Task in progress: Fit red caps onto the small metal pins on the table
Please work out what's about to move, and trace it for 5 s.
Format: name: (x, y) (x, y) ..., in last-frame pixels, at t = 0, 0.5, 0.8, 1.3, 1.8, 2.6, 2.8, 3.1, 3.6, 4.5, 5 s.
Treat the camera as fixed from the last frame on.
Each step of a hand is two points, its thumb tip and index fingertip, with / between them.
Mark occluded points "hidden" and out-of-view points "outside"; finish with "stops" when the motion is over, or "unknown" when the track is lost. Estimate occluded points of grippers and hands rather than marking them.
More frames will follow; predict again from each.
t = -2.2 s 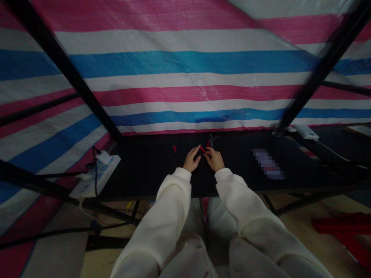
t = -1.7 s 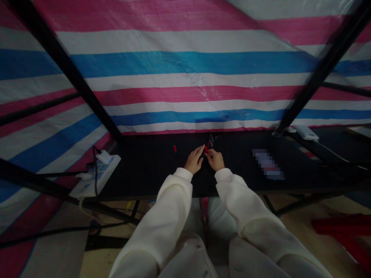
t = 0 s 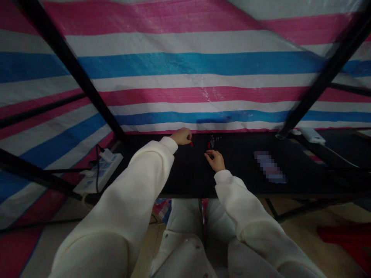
red cap: (191, 144) (180, 148) stops
red cap: (209, 144) (209, 144) (209, 144) (209, 144) (209, 144) (206, 146) (206, 146) (205, 147) (195, 148) (194, 148) (201, 148)
left hand: (190, 142)/(190, 141) (179, 145)/(179, 144) (178, 146)/(178, 146) (178, 146)/(179, 145) (179, 146)/(179, 145) (208, 149)/(212, 141) (208, 147)/(211, 144) (206, 147)/(206, 146) (194, 151)/(192, 151) (192, 149)/(190, 149) (201, 155)/(199, 144)
right hand: (206, 155)/(206, 152) (208, 154)/(207, 153) (207, 154)/(206, 153) (208, 154)/(207, 153) (208, 154)/(206, 153) (214, 153)/(214, 150) (211, 154)/(213, 149) (208, 153)/(211, 147) (208, 152)/(210, 147) (207, 152)/(205, 148) (206, 153)/(205, 146)

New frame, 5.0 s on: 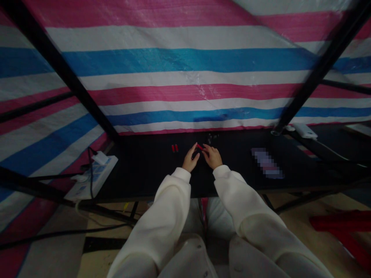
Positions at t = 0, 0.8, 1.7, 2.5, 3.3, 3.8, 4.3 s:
red cap: (199, 147) (204, 147) (180, 149) stops
left hand: (200, 155)/(197, 143) (204, 145)/(205, 144) (180, 146)/(180, 144) (180, 146)/(179, 144) (206, 146)/(207, 133) (204, 144)/(206, 142) (196, 149)/(194, 149)
right hand: (204, 152)/(203, 145) (206, 150)/(204, 148) (206, 150)/(208, 143) (207, 150)/(208, 145) (211, 148)/(211, 146) (210, 149)/(210, 146) (204, 149)/(207, 143)

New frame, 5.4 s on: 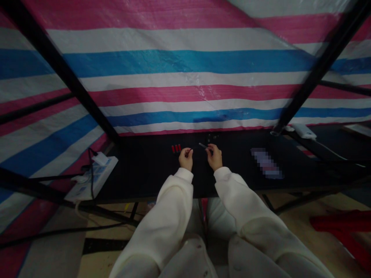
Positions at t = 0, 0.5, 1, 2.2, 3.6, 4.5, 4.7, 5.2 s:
black cap: (192, 149) (192, 149) (196, 148) (201, 146) (184, 147) stops
left hand: (192, 151)/(190, 150) (190, 150)/(189, 148) (198, 152)/(191, 142) (199, 148)/(200, 143) (184, 144)/(185, 143) stops

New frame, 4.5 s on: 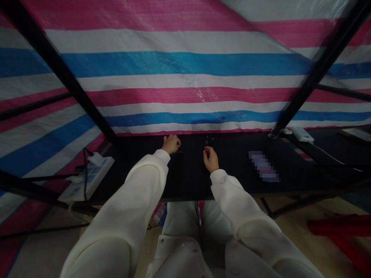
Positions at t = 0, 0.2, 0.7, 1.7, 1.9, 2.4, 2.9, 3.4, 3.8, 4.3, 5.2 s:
black cap: hidden hidden hidden hidden hidden (201, 146) (192, 152) (191, 152) (190, 152) (187, 150) (188, 149)
small metal pin: hidden hidden hidden hidden hidden hidden hidden hidden hidden (205, 137) (196, 149)
left hand: (179, 146)/(180, 146) (180, 146)/(180, 146) (180, 146)/(180, 144) (204, 145)/(205, 137) (204, 144)/(205, 141) (200, 146)/(201, 145) (191, 154)/(190, 153) (191, 154)/(190, 153) (189, 154)/(188, 152) (186, 153)/(185, 151) (187, 152)/(186, 150)
right hand: (205, 152)/(204, 148) (205, 152)/(205, 148) (205, 152)/(204, 149) (212, 148)/(212, 146) (212, 148)/(212, 146) (210, 150)/(210, 147) (205, 151)/(206, 145) (203, 148)/(204, 143) (203, 147)/(205, 143) (204, 144)/(204, 141) (202, 153)/(200, 149)

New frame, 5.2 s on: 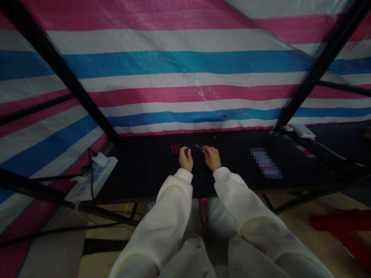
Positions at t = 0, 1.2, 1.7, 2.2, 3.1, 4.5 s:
black cap: (191, 148) (202, 143) (189, 146) (186, 147) hidden (186, 147)
left hand: (190, 151)/(188, 148) (201, 142)/(201, 141) (189, 142)/(188, 142) (187, 144)/(187, 143) (188, 142)/(189, 141) (192, 154)/(193, 157)

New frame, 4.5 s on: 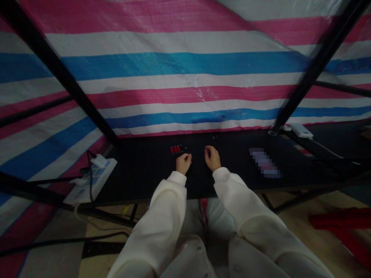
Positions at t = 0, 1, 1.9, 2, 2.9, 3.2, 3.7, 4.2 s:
black cap: (185, 148) (188, 149) (196, 151) (196, 153) (194, 153) (197, 152) (198, 153) (195, 153)
left hand: (191, 155)/(192, 158) (186, 153)/(188, 156) (195, 149)/(195, 147) (196, 150)/(196, 149) (193, 150)/(195, 157) (196, 153)/(195, 151) (198, 155)/(198, 152) (194, 152)/(195, 152)
right hand: (207, 151)/(205, 148) (188, 152)/(188, 148) (201, 150)/(202, 149) (202, 151)/(202, 149) (201, 153)/(201, 151) (204, 151)/(204, 147) (204, 151)/(204, 157) (203, 152)/(203, 152)

